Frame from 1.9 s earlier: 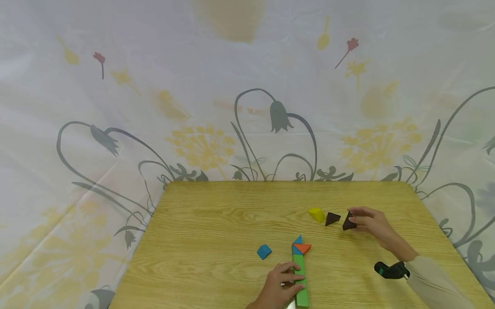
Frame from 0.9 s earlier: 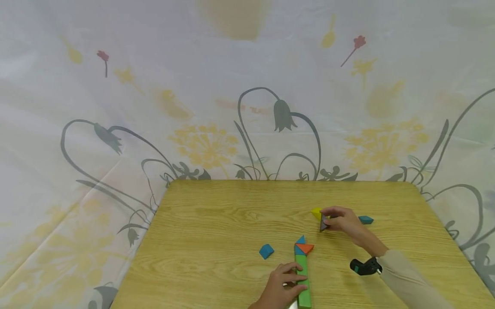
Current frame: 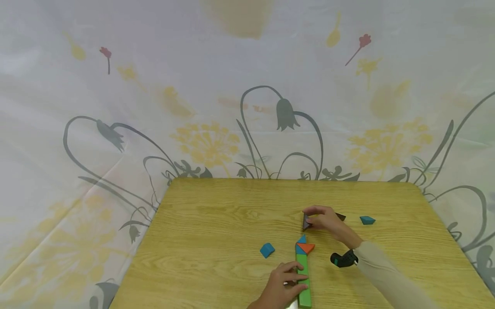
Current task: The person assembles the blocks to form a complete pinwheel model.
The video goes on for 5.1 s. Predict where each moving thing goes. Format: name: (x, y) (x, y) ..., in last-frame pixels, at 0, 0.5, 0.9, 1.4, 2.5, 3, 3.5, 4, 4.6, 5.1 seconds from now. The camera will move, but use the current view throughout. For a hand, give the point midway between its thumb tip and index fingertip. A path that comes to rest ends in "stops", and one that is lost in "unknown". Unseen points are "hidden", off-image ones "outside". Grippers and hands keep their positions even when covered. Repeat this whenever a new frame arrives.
dark brown triangular block: (306, 223) (299, 226) (298, 230) stops
right hand: (307, 215) (300, 217) (297, 221) (298, 222) (298, 227) (298, 228) (299, 229) (300, 230) (322, 220) (348, 216)

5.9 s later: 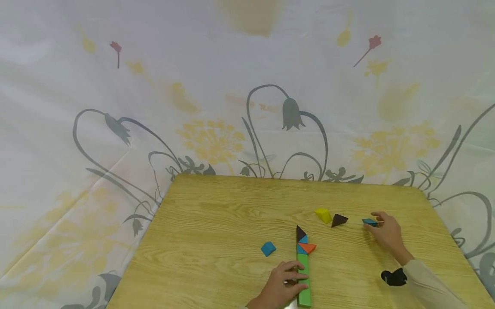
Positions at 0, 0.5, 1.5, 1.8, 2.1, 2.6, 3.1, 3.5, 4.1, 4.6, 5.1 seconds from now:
small blue triangular block: (370, 222) (368, 222) (365, 224) (362, 223) (357, 220) (342, 217) (329, 216) (319, 216) (305, 218) (293, 224) (286, 225)
right hand: (368, 218) (367, 220) (364, 222) (363, 220) (358, 217) (342, 214) (329, 212) (320, 212) (306, 214) (291, 218) (284, 223)

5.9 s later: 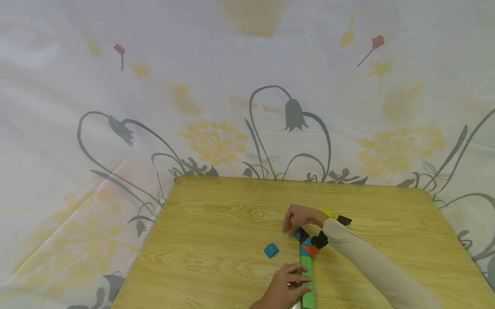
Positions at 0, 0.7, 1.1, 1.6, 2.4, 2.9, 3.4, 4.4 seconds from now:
right hand: (290, 230) (293, 234) (293, 236) (294, 227) (323, 216) (335, 219) (344, 222) (342, 226)

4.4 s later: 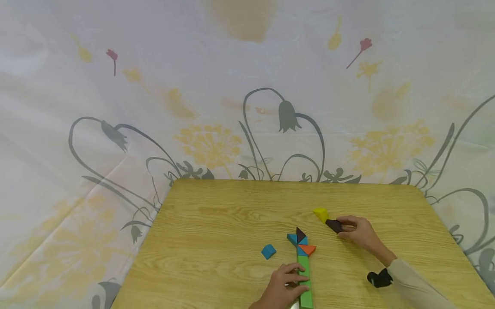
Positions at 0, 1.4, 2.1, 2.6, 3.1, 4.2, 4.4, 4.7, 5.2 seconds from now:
dark brown triangular block: (334, 226) (323, 223) (313, 222) (303, 224) (293, 227) (277, 234) (274, 234) (273, 235) (274, 239)
right hand: (338, 225) (328, 222) (318, 222) (308, 224) (298, 228) (280, 236) (278, 236) (277, 238) (271, 237)

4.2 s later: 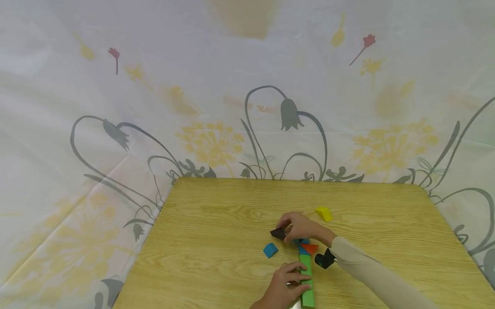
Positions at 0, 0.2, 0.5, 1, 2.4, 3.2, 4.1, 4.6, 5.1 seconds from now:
dark brown triangular block: (278, 233) (276, 233) (275, 234) (276, 238) (289, 242) hidden (290, 242) stops
small blue triangular block: (271, 250) (271, 250) (271, 250) (271, 250) (271, 250) (271, 250) (270, 239) (281, 243) (284, 248)
right hand: (282, 235) (279, 235) (279, 237) (273, 236) (286, 239) (273, 247) (270, 238) (281, 239) (284, 248)

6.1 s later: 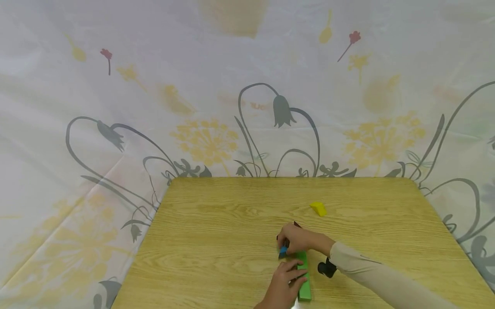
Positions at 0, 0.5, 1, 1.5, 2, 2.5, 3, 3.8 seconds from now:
small blue triangular block: (283, 251) (284, 251) (284, 251) (288, 246) (289, 244) stops
right hand: (285, 250) (285, 249) (281, 243) (283, 235) (285, 232) (292, 219) (308, 208) (321, 211)

